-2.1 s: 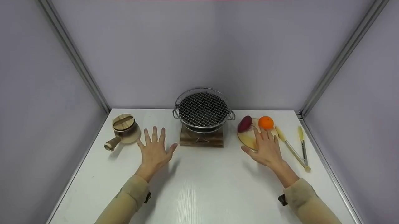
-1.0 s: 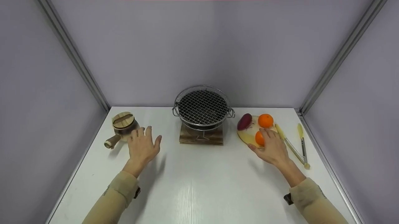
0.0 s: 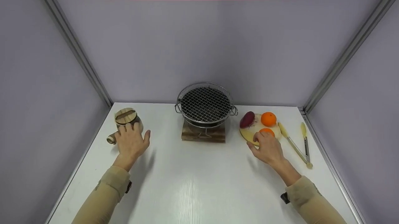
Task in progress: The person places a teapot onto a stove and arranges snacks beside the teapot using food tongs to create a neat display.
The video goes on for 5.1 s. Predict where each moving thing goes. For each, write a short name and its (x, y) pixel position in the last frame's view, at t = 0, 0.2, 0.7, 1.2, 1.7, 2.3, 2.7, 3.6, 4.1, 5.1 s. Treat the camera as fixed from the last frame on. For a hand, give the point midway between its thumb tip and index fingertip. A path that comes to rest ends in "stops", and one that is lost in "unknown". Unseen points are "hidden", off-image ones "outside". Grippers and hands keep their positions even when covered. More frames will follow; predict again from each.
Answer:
left hand: (141, 129) (139, 129) (134, 131) (130, 131) (125, 130) (120, 131) (117, 134) stops
right hand: (251, 142) (249, 142) (240, 142) (233, 142) (227, 141) (221, 141) (214, 140) (211, 136) stops

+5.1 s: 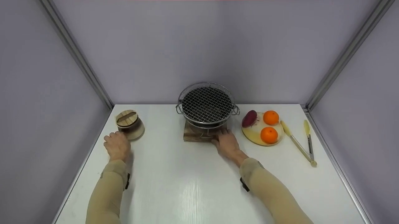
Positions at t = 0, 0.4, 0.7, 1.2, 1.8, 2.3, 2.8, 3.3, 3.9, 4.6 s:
ceramic teapot with wooden lid: (130, 125) (130, 123) (132, 119) (139, 113) (143, 107) (148, 102) (155, 96) (160, 93) (167, 88) (176, 86)
left hand: (118, 137) (118, 136) (120, 132) (126, 126) (129, 120) (133, 113) (140, 108) (144, 105) (152, 99) (162, 94)

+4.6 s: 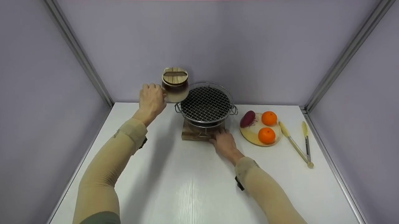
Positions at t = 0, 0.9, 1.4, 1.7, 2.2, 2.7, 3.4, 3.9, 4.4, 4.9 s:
ceramic teapot with wooden lid: (175, 85) (187, 85) (191, 86) (192, 86) stops
left hand: (161, 93) (173, 92) (177, 93) (177, 93) (180, 93) (178, 94) (179, 92) (175, 91) (171, 94) (169, 101)
right hand: (211, 135) (211, 136) (210, 136) (211, 136) (210, 136) (211, 136) (211, 136) (212, 137) (214, 136) (219, 132)

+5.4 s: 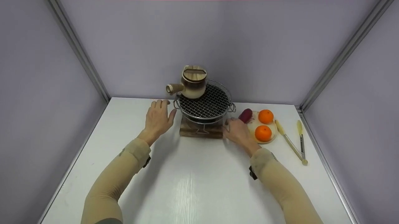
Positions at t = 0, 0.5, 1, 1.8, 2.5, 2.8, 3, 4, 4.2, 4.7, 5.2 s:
left hand: (171, 106) (172, 113) (174, 118) (179, 123) (182, 127) (185, 129) (186, 130) (190, 132) stops
right hand: (224, 126) (230, 123) (237, 123) (249, 124) (261, 124) (267, 124) (270, 125) (286, 132) (289, 134) (295, 140) (293, 142)

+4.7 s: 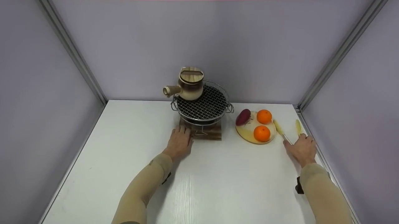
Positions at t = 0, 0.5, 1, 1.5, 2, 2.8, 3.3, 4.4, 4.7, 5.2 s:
metal tongs with yellow tips: (287, 140) (287, 140) (289, 139) (291, 137) (291, 136) (287, 131) (283, 129) (279, 126) stops
right hand: (293, 140) (291, 141) (291, 141) (292, 138) (292, 135) (285, 130) (281, 128) (277, 127) stops

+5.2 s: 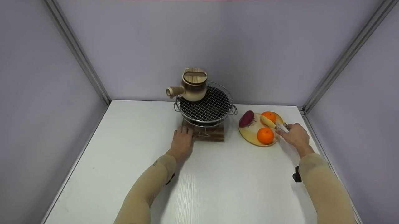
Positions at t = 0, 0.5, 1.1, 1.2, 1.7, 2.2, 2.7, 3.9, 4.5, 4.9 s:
metal tongs with yellow tips: (283, 128) (284, 125) (286, 122) (285, 121) (285, 120) (283, 118) (280, 115) (268, 112) (258, 113) (250, 113)
orange tangerine: (269, 118) (270, 115) (271, 112) (270, 111) (268, 110) (266, 108) (262, 106) (247, 102) (235, 104) (228, 105)
right hand: (280, 130) (282, 129) (284, 124) (284, 124) (283, 124) (281, 121) (280, 117) (266, 115) (255, 114) (248, 114)

